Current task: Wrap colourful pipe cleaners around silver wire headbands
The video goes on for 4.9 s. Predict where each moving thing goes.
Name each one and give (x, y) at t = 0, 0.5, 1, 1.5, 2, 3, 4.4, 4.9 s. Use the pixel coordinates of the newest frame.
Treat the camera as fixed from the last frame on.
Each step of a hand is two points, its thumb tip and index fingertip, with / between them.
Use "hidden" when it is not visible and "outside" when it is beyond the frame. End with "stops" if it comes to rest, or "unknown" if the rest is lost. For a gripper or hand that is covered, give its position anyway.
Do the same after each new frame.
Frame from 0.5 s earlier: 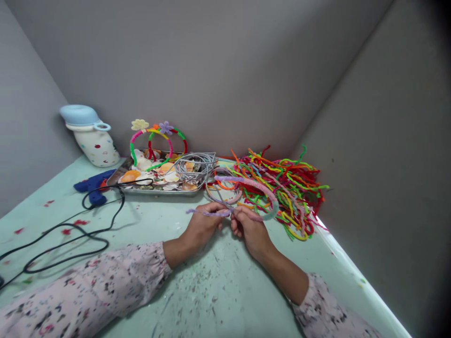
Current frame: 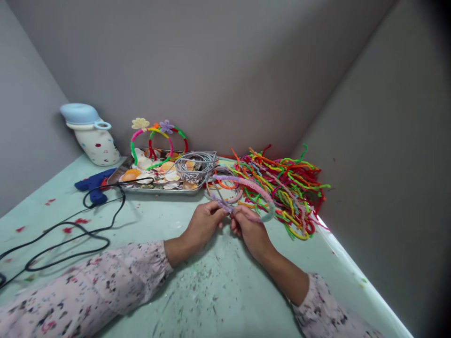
wire headband wrapped in pastel pink, lilac and mint: (250, 184) (246, 185) (242, 190) (242, 192) (238, 196) (233, 204) (238, 197) (236, 205)
lilac pipe cleaner: (219, 202) (230, 192) (228, 195) (227, 196) (226, 198) (213, 202) (212, 198) (208, 206)
left hand: (229, 210)/(229, 217) (228, 210)/(226, 218) (227, 212)/(225, 217) (228, 211)/(226, 216) (226, 211)/(226, 214) (223, 211)/(218, 220) stops
right hand: (233, 211)/(233, 220) (232, 213)/(231, 223) (230, 213)/(231, 225) (230, 212)/(231, 224) (230, 217)/(230, 227) stops

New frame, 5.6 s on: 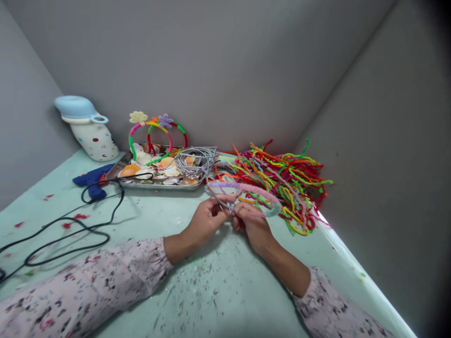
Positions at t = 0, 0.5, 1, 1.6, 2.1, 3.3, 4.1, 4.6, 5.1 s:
wire headband wrapped in pastel pink, lilac and mint: (252, 189) (252, 192) (250, 192) (239, 199) (250, 191) (242, 199) stops
lilac pipe cleaner: (219, 199) (218, 198) (218, 196) (219, 194) (223, 195) hidden (209, 188) stops

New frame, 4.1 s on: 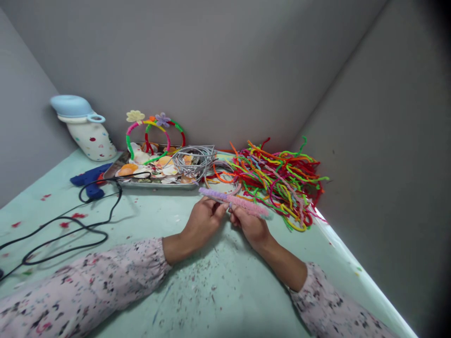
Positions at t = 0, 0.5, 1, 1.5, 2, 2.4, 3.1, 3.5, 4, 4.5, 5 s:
wire headband wrapped in pastel pink, lilac and mint: (238, 201) (237, 199) (238, 200) (239, 198) (237, 196) (235, 203) (262, 182) (298, 172) (273, 175) (254, 170) (246, 181)
lilac pipe cleaner: (207, 187) (207, 187) (207, 188) (208, 188) (208, 188) (208, 188) (216, 193) (219, 194) (210, 199) (204, 202) (204, 201)
left hand: (226, 204)/(226, 215) (226, 204)/(225, 215) (226, 205)/(227, 215) (226, 207)/(229, 216) (227, 207)/(230, 216) (225, 209)/(228, 214) (226, 206)/(226, 203) (239, 218)/(234, 214) (237, 212)/(233, 203) (229, 204)/(227, 217) (228, 208)/(228, 220)
right hand: (233, 208)/(232, 219) (232, 209)/(233, 219) (233, 208)/(232, 219) (231, 208)/(231, 218) (230, 208)/(230, 214) (234, 212)/(232, 213) (241, 199)/(240, 204) (249, 198)/(254, 207) (240, 200)/(241, 206) (231, 206)/(228, 211) (231, 209)/(230, 218)

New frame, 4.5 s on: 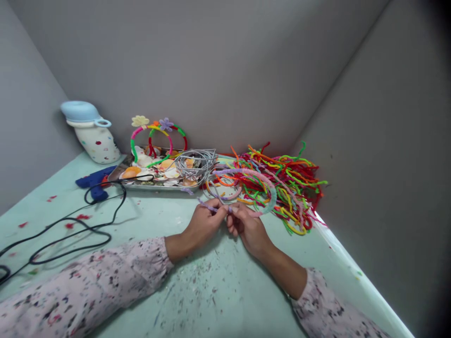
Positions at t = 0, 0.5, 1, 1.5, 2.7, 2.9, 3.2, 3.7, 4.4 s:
wire headband wrapped in pastel pink, lilac and mint: (254, 174) (246, 185) (237, 197) (234, 201) (253, 184) (253, 184) (253, 183) (252, 184) (244, 192)
lilac pipe cleaner: (205, 205) (205, 204) (206, 203) (206, 203) (210, 201) (210, 202) (210, 202) (214, 193) (226, 193)
right hand: (231, 209)/(229, 214) (231, 212)/(230, 221) (231, 214)/(231, 223) (233, 217)/(228, 222) (235, 208)/(233, 216) (235, 208)/(233, 217) (235, 208)/(233, 217) (235, 209)/(233, 218) (233, 212)/(232, 222)

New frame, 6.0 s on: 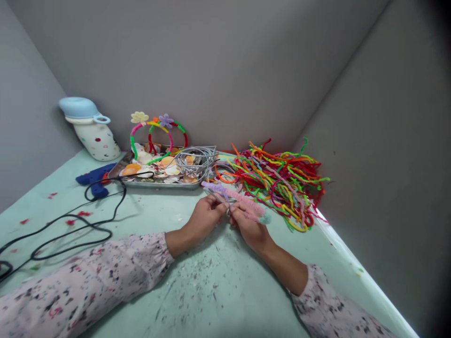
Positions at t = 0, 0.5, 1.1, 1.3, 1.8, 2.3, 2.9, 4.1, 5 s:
wire headband wrapped in pastel pink, lilac and mint: (239, 197) (235, 202) (232, 201) (233, 202) (235, 200) (231, 206) (247, 189) (242, 198) (241, 200)
lilac pipe cleaner: (221, 192) (215, 193) (210, 197) (210, 197) (212, 193) (212, 193) (218, 193) (214, 192) (212, 189)
left hand: (230, 206)/(225, 214) (227, 208)/(223, 215) (223, 209)/(219, 212) (223, 209)/(219, 214) (224, 207)/(218, 214) (224, 210)/(222, 213) (227, 207)/(226, 200) (225, 204)/(230, 208) (226, 203)/(229, 209)

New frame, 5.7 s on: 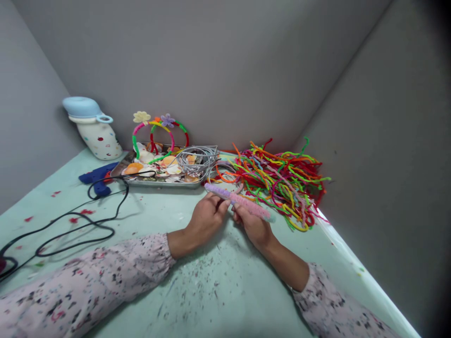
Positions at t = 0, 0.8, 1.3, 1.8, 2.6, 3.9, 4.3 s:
wire headband wrapped in pastel pink, lilac and mint: (242, 200) (242, 196) (240, 198) (243, 203) (261, 177) (245, 178) (242, 181)
right hand: (235, 208)/(235, 216) (234, 206)/(230, 207) (235, 208)/(230, 207) (239, 202)/(236, 205) (237, 203)/(233, 204) (230, 210)/(228, 215) (230, 212)/(226, 215)

